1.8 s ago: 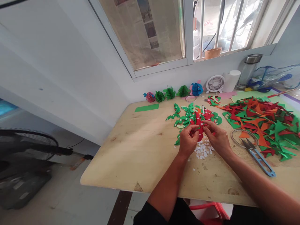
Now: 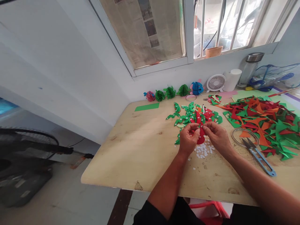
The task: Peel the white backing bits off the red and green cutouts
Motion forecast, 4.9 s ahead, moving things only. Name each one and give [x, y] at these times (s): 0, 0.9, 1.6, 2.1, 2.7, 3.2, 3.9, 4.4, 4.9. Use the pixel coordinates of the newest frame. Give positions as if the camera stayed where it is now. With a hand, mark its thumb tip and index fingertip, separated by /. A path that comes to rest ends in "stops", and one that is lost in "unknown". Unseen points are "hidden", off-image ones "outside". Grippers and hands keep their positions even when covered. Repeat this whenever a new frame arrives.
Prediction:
left hand: [199, 130]/[199, 126] [199, 129]/[200, 126] [198, 129]/[199, 128] [200, 129]/[200, 128] [200, 130]/[201, 130] [203, 131]/[203, 131] stops

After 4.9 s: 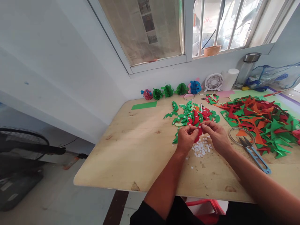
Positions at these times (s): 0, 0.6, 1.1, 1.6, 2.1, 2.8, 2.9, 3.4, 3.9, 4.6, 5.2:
red paper cutout: [198, 133] [197, 131] [197, 131] [198, 131] [197, 132] [197, 133] [195, 132] [191, 131] [195, 130] [199, 130] [199, 129]
left hand: [199, 131]/[200, 131] [196, 130]/[198, 130] [197, 130]/[199, 130] [198, 131]/[200, 131] [197, 130]/[198, 130] [197, 129]/[197, 130] [195, 128]/[195, 128] [190, 124]/[188, 124] [193, 125]/[193, 124] [201, 131]/[199, 126] [198, 131]/[198, 126]
right hand: [202, 126]/[201, 127] [202, 127]/[201, 128] [200, 129]/[197, 129] [201, 129]/[198, 130] [200, 129]/[198, 129] [203, 127]/[202, 129] [204, 127]/[202, 131] [200, 129]/[197, 129] [198, 129]/[199, 134] stops

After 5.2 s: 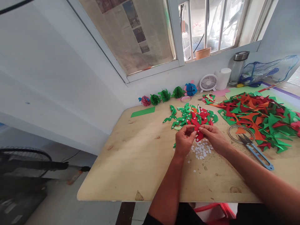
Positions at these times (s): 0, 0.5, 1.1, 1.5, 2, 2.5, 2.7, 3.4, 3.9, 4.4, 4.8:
red paper cutout: [197, 131] [197, 131] [196, 130] [194, 130] [193, 130] [193, 133] stops
left hand: [197, 132]/[196, 128] [197, 132]/[196, 128] [196, 131]/[194, 132] [193, 131]/[191, 131] [195, 129]/[193, 129] [191, 127]/[190, 129] [191, 127]/[190, 129] [190, 127]/[189, 127] [189, 126]/[189, 127] [186, 127]/[188, 126] [186, 125]/[186, 126]
right hand: [198, 128]/[198, 133] [198, 128]/[199, 134] [197, 129]/[199, 135] [196, 131]/[195, 133] [196, 133]/[194, 136] [196, 134]/[194, 138] stops

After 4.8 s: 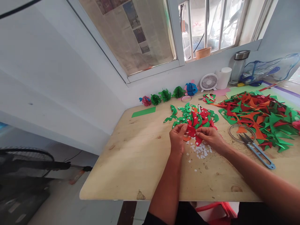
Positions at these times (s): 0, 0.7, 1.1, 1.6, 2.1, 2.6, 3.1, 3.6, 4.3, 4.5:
red paper cutout: [193, 133] [193, 131] [195, 129] [194, 128] [195, 127] stops
left hand: [187, 125]/[187, 126] [185, 123]/[188, 127] [195, 129]/[193, 130] [193, 127]/[190, 129] [195, 128]/[192, 130] stops
right hand: [194, 133]/[195, 137] [195, 132]/[196, 135] [197, 130]/[197, 133] [201, 127]/[200, 126] [198, 132]/[197, 133] [199, 133]/[199, 135] stops

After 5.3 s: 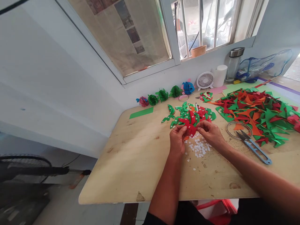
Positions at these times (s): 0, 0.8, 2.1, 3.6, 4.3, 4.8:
left hand: [187, 127]/[185, 127] [193, 128]/[191, 130] [190, 127]/[190, 129] [194, 132]/[195, 131] stops
right hand: [197, 128]/[197, 130] [195, 132]/[195, 131] [196, 132]/[196, 134] [197, 130]/[199, 135] [196, 131]/[199, 136] [197, 130]/[197, 133]

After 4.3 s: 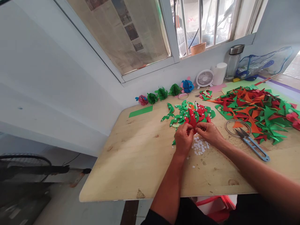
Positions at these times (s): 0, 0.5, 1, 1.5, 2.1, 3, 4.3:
red paper cutout: [193, 122] [193, 123] [193, 122] [192, 124] [195, 119] stops
left hand: [193, 130]/[194, 131] [191, 129]/[192, 130] [193, 130]/[194, 130] [184, 125]/[185, 128] [190, 128]/[190, 127] [193, 127]/[192, 126] [193, 128]/[195, 126]

